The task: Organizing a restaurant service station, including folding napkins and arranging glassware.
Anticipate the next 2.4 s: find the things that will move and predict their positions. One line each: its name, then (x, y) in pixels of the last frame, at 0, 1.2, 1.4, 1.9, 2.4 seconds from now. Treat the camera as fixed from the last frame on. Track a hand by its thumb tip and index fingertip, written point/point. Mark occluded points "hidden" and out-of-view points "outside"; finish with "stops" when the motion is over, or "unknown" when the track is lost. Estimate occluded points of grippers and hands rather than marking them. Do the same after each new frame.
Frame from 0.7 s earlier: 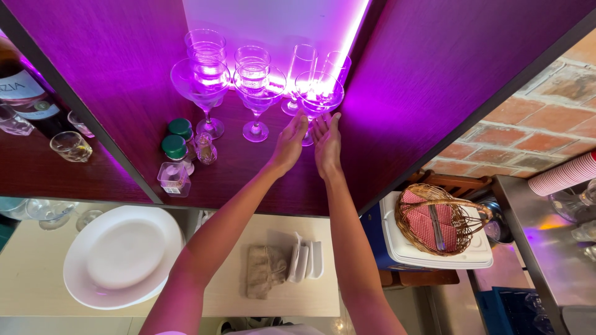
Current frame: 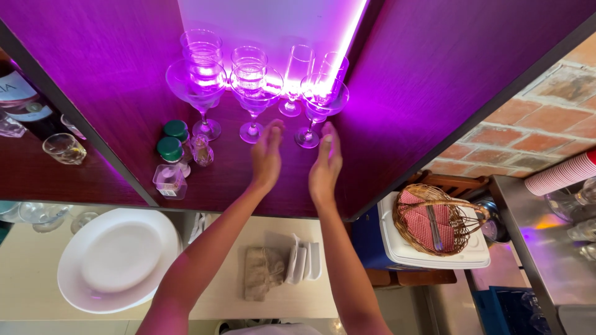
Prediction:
left hand: (279, 129)/(281, 121) (246, 104)/(237, 96) (247, 104)/(240, 97) (247, 105)/(242, 96) (243, 121)/(235, 110)
right hand: (330, 136)/(329, 124) (276, 107)/(280, 102) (278, 107)/(281, 102) (278, 107)/(281, 102) (277, 119)/(282, 108)

